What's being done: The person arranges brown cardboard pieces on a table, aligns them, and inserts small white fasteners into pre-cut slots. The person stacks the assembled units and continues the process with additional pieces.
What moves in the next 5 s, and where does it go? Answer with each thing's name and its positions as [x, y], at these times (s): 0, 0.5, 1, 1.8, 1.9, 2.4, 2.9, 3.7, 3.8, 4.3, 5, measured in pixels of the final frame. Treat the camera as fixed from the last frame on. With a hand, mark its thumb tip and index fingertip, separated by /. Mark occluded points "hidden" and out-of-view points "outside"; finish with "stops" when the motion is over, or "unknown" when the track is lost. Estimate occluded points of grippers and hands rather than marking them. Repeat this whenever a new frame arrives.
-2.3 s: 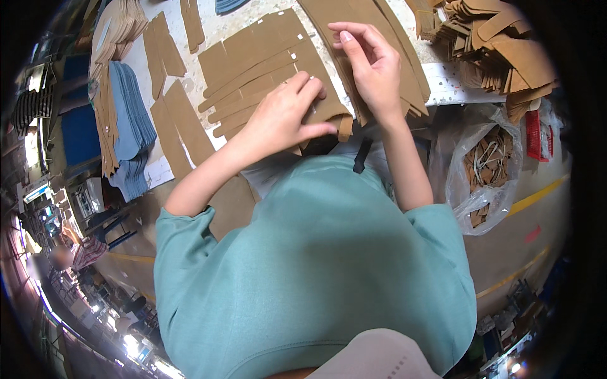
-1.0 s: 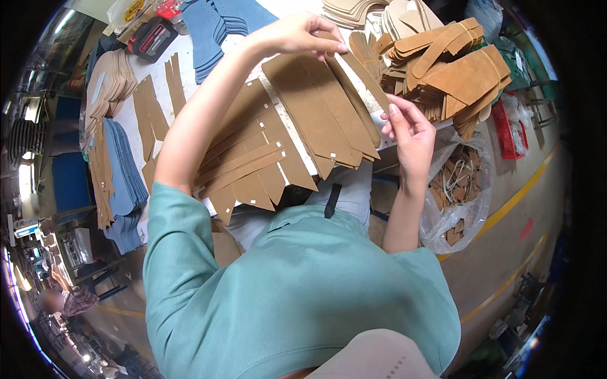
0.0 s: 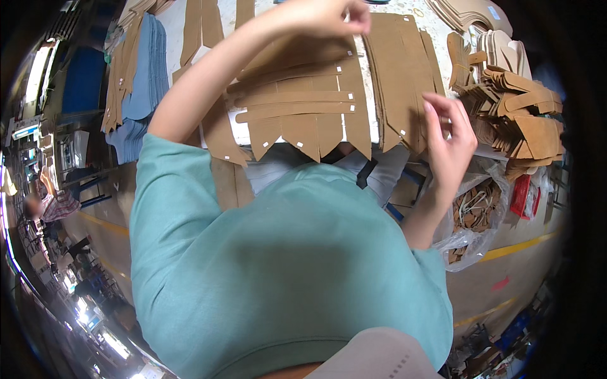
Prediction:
narrow brown strip: [286, 78] [314, 76] [309, 76] [311, 74] [311, 75] [311, 73] [308, 74] [305, 70] [305, 68] [296, 71] [285, 72]
left hand: [366, 40]/[363, 30] [339, 72]/[340, 64] [331, 62]/[336, 66] [332, 67]/[338, 68] [331, 70]/[338, 69] [330, 69]/[335, 71] [332, 69]/[338, 70] [333, 66]/[338, 70] [332, 62]/[337, 66] [334, 63]/[339, 66] [339, 63]/[344, 67]
right hand: [429, 104]/[428, 96] [364, 66]/[355, 54] [342, 64]/[340, 35] [344, 67]/[347, 36] [343, 67]/[349, 35] [344, 68]/[344, 41] [345, 69]/[345, 43] [348, 71]/[339, 49] [349, 67]/[348, 42] stops

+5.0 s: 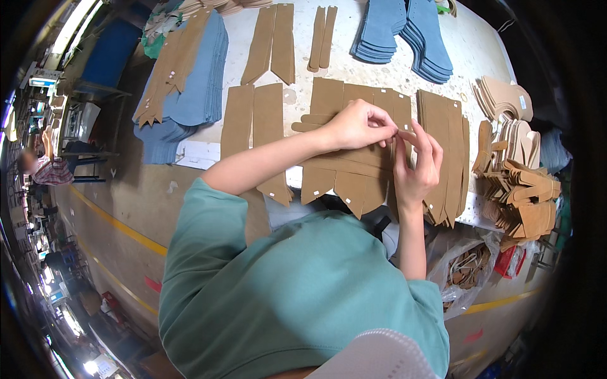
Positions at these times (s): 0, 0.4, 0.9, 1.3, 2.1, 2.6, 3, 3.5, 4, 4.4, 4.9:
narrow brown strip: [318, 119] [318, 119] [318, 119] [318, 119] [378, 122] [388, 124] [389, 126] [389, 118] [391, 126] [393, 127] [362, 120]
narrow brown strip: [358, 135] [361, 135] [369, 133] [384, 144] stops
left hand: [393, 132]/[395, 135] [391, 135]/[391, 139] [387, 131]/[387, 135] [393, 127]/[403, 127] [401, 126]/[400, 127] [396, 130]/[397, 126] [397, 132]/[398, 128] [398, 126]/[398, 122] [399, 131]/[399, 128] [402, 133]/[399, 130] [410, 133]/[425, 130]
right hand: [402, 137]/[414, 119] [401, 142]/[409, 126] [407, 142]/[417, 134] [418, 147]/[438, 121] [414, 136]/[431, 114] [412, 135]/[427, 108] [411, 136]/[435, 105] [413, 133]/[444, 111] [411, 135]/[432, 110] [417, 136]/[449, 117] [426, 138]/[452, 127]

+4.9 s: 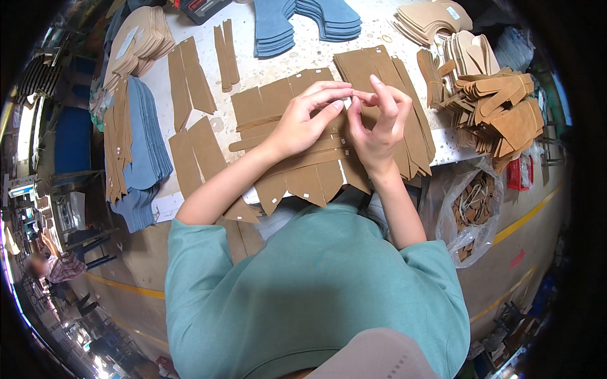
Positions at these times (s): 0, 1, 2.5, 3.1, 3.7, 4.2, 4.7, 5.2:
narrow brown strip: [272, 119] [286, 115] stops
narrow brown strip: [299, 160] [299, 160] [315, 157] [306, 153] [309, 151] [305, 153] [314, 154] [316, 154]
left hand: [337, 104]/[353, 92] [325, 94]/[327, 93] [339, 148]/[343, 138] [328, 141]/[332, 137] [328, 144]/[327, 138] [328, 144]/[328, 138] [339, 146]/[338, 140] [340, 146]/[339, 140]
right hand: [358, 100]/[371, 76] [374, 121]/[379, 88] [355, 153]/[352, 139] [345, 143]/[341, 134] [339, 141]/[341, 136] [339, 137]/[343, 136] [353, 137]/[357, 136] unknown

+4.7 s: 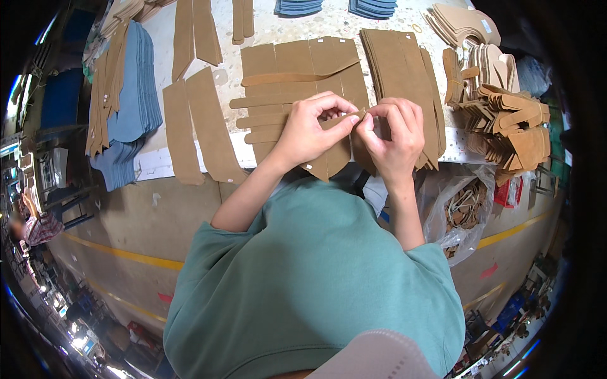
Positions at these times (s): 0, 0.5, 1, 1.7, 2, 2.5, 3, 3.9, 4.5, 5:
narrow brown strip: [270, 119] [270, 119] [270, 119] [270, 119] [270, 119] [270, 119] [270, 119] [270, 119] [319, 115] [313, 113]
narrow brown strip: [324, 124] [325, 125] [265, 137] stops
left hand: [351, 121]/[351, 114] [352, 121]/[352, 115] [350, 113]/[355, 95] [333, 103]/[350, 102] [340, 108]/[344, 109] [341, 114]/[342, 105] [340, 115]/[343, 107] [349, 123]/[346, 109] [342, 108]/[342, 105] [339, 98]/[341, 99]

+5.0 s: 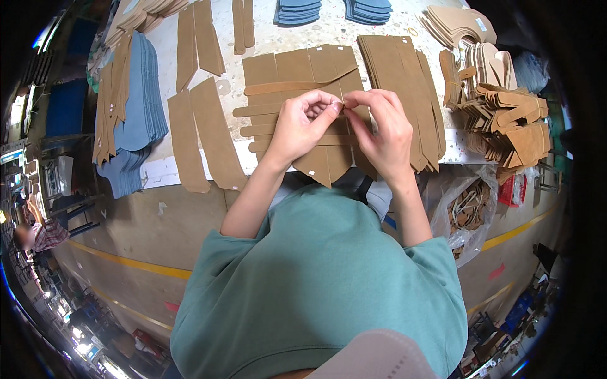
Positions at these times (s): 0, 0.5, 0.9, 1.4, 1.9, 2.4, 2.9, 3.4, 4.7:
narrow brown strip: [302, 85] [302, 85] [302, 85] [302, 85] [302, 85] [302, 85] [283, 94] [282, 97] [313, 89]
narrow brown strip: [313, 120] [312, 120] [312, 121] [312, 121] [314, 123] [273, 130] stops
left hand: [339, 105]/[341, 106] [337, 103]/[339, 104] [337, 108]/[340, 107] [337, 107]/[338, 107] [341, 115]/[341, 114] [348, 125]/[348, 118] [351, 99]/[345, 78] [349, 104]/[345, 82] [292, 104]/[286, 91]
right hand: [353, 112]/[350, 97] [350, 110]/[347, 93] [348, 113]/[345, 97] [349, 113]/[352, 107] [353, 119]/[357, 115] [375, 115]/[380, 113] [390, 77]/[394, 71] [365, 74]/[366, 70] [371, 91]/[364, 78]

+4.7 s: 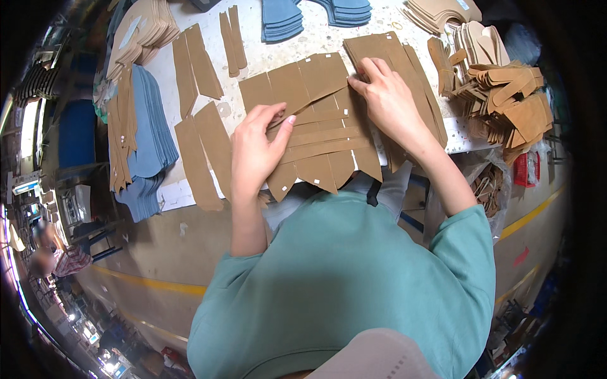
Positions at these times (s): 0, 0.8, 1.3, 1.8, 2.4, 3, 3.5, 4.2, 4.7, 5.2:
narrow brown strip: [308, 100] [305, 111] [294, 108] stops
left hand: [289, 117]/[282, 106] [273, 128]/[269, 123] [288, 126]/[289, 99] [312, 136]/[340, 129] [332, 138]/[340, 119] [348, 133]/[342, 111] unknown
right hand: [365, 93]/[356, 82] [367, 110]/[361, 97] [373, 124]/[366, 114] [348, 131]/[346, 121] [367, 121]/[369, 115] [363, 131]/[364, 127] [366, 131]/[367, 127] [369, 139]/[365, 130] [362, 130]/[359, 119] [378, 140]/[377, 134]

